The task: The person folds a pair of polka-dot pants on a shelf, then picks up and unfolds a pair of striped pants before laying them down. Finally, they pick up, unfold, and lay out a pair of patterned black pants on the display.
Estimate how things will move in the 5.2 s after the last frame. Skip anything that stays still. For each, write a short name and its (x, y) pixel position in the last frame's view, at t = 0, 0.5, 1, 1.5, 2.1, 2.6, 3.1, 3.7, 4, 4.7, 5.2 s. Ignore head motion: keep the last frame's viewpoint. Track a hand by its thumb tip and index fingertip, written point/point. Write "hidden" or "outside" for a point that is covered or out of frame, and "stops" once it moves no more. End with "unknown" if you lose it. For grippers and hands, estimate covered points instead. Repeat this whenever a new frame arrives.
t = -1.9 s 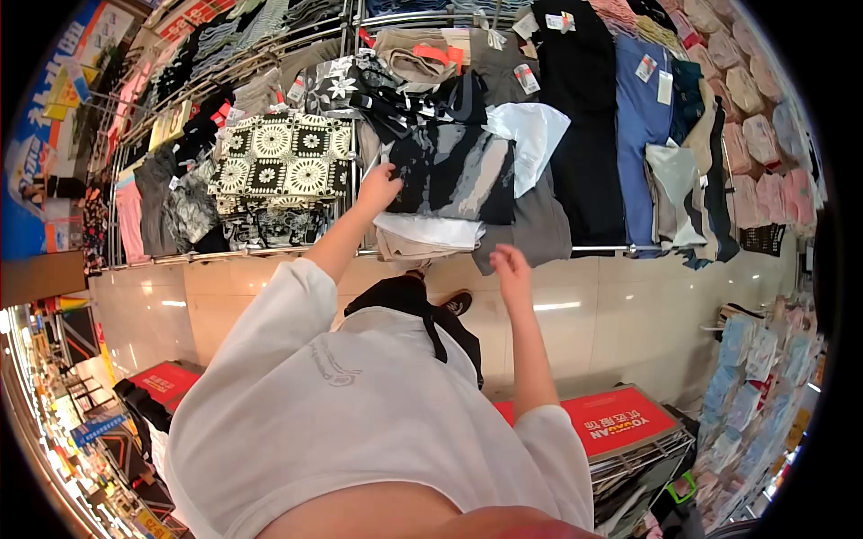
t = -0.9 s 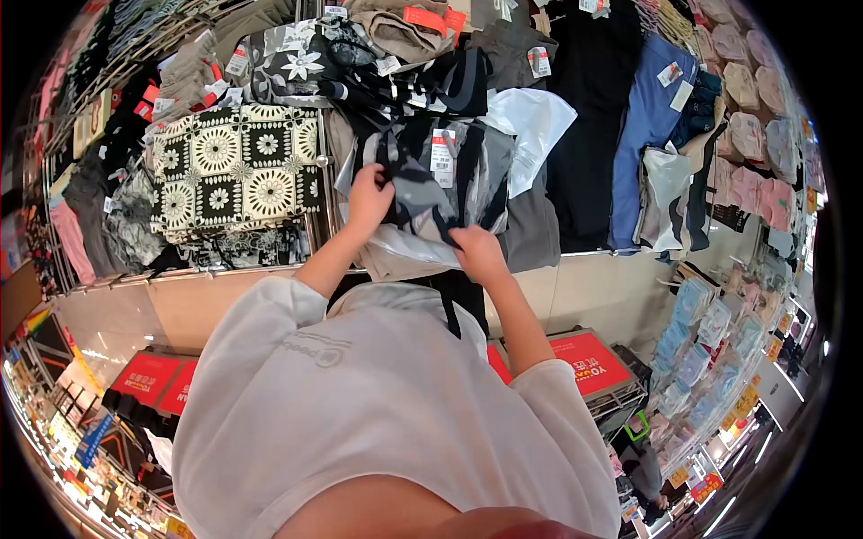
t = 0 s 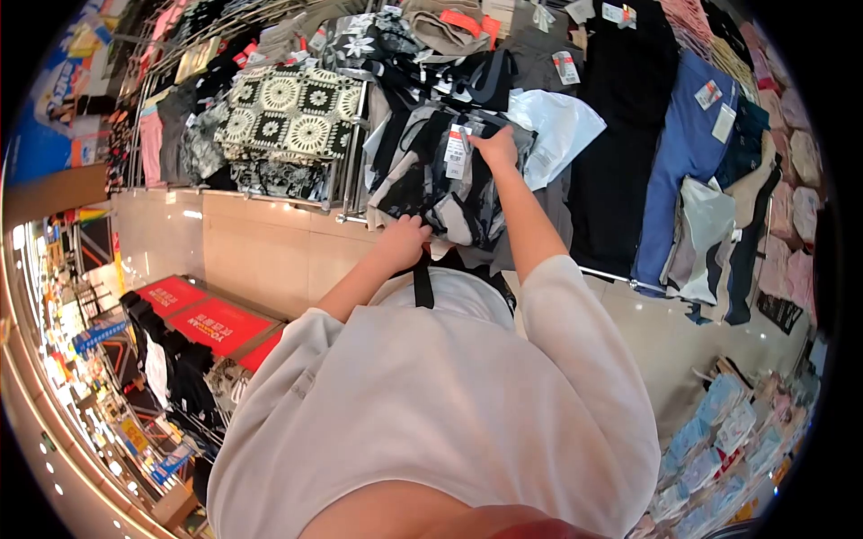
black and gray streak-patterned pants: (442, 182) (431, 191) (359, 362) (347, 454) (266, 414) (285, 451) (302, 501) (344, 439) (347, 436) (345, 439) (346, 446)
left hand: (421, 242)/(423, 232) (355, 262)/(345, 238) (303, 461)/(292, 446) (321, 519)/(322, 510) (263, 482)/(254, 487) (270, 500)/(275, 508) outside (337, 497)/(342, 500) (342, 501)/(348, 503) (340, 473)/(339, 479) (325, 449)/(332, 457)
right hand: (471, 135)/(502, 127) (392, 279)/(380, 259) (327, 487)/(311, 481) (323, 530)/(312, 526) (237, 450)/(238, 449) (249, 482)/(251, 482) outside (321, 485)/(322, 484) (327, 491)/(326, 490) (333, 493)/(331, 500) (323, 457)/(327, 461)

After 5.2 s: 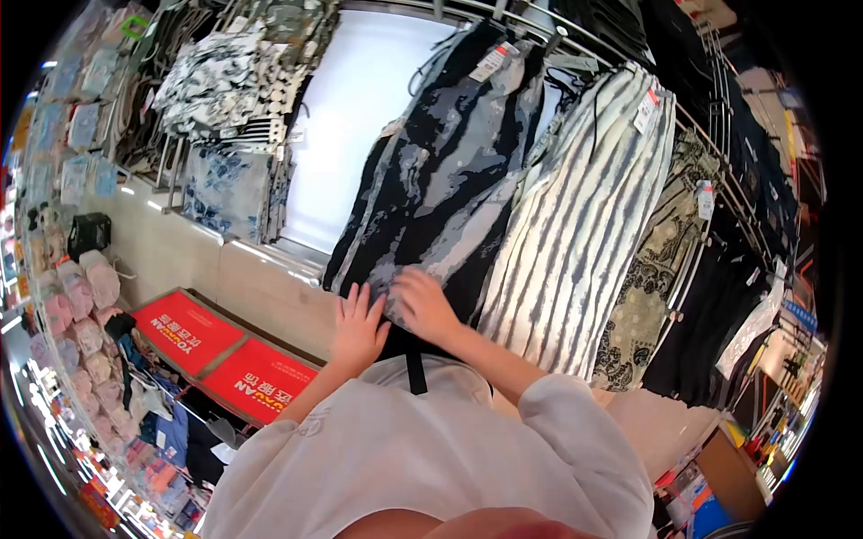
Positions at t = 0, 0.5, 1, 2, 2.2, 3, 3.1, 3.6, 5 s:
left hand: (387, 321)/(383, 292) (320, 410)/(310, 399) (284, 483)/(280, 481) (285, 481)/(294, 488) (283, 481)/(293, 487) (290, 507)/(298, 504) (293, 506)/(299, 501) (286, 507)/(290, 505) (286, 537)/(297, 536)
right hand: (402, 300)/(397, 285) (335, 383)/(334, 377) (282, 476)/(278, 471) (229, 466)/(231, 465) (240, 463)/(238, 457) (262, 485)/(261, 485) (267, 489)/(264, 492) (270, 498)/(271, 500) outside

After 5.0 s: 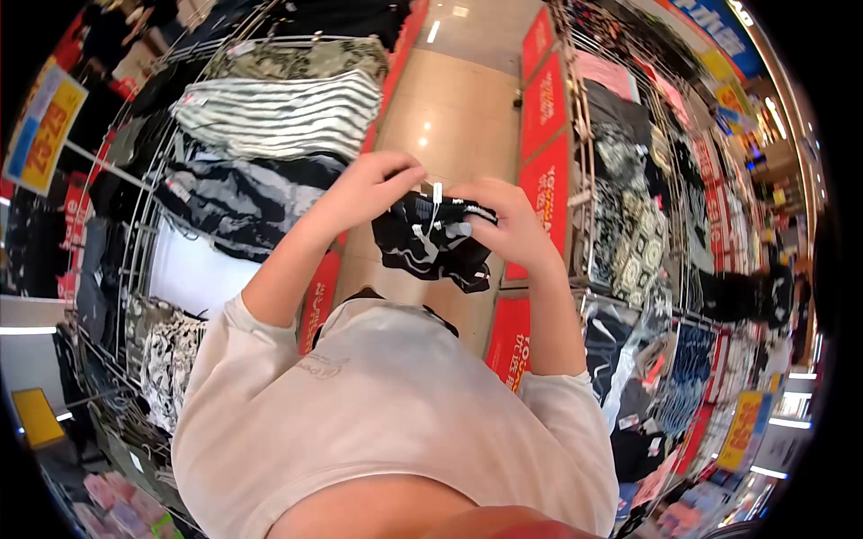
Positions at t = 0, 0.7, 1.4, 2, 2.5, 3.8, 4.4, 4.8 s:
black pants with white and gray swirls: (431, 240) (326, 124) (383, 70) (391, 52) (373, 64) (371, 93) (350, 103) (356, 99)
left hand: (417, 177)/(423, 170) (320, 169)/(331, 160) (382, 95)/(362, 68) (381, 75)/(366, 78) (365, 80)/(349, 77) (357, 124)/(353, 110) (348, 148)/(332, 130) (352, 146)/(346, 136)
right hand: (476, 220)/(450, 193) (368, 107)/(357, 94) (393, 66)/(373, 55) (422, 33)/(385, 35) (371, 56)/(361, 61) (376, 91)/(369, 81) (367, 85)/(368, 68) (379, 77)/(368, 62)

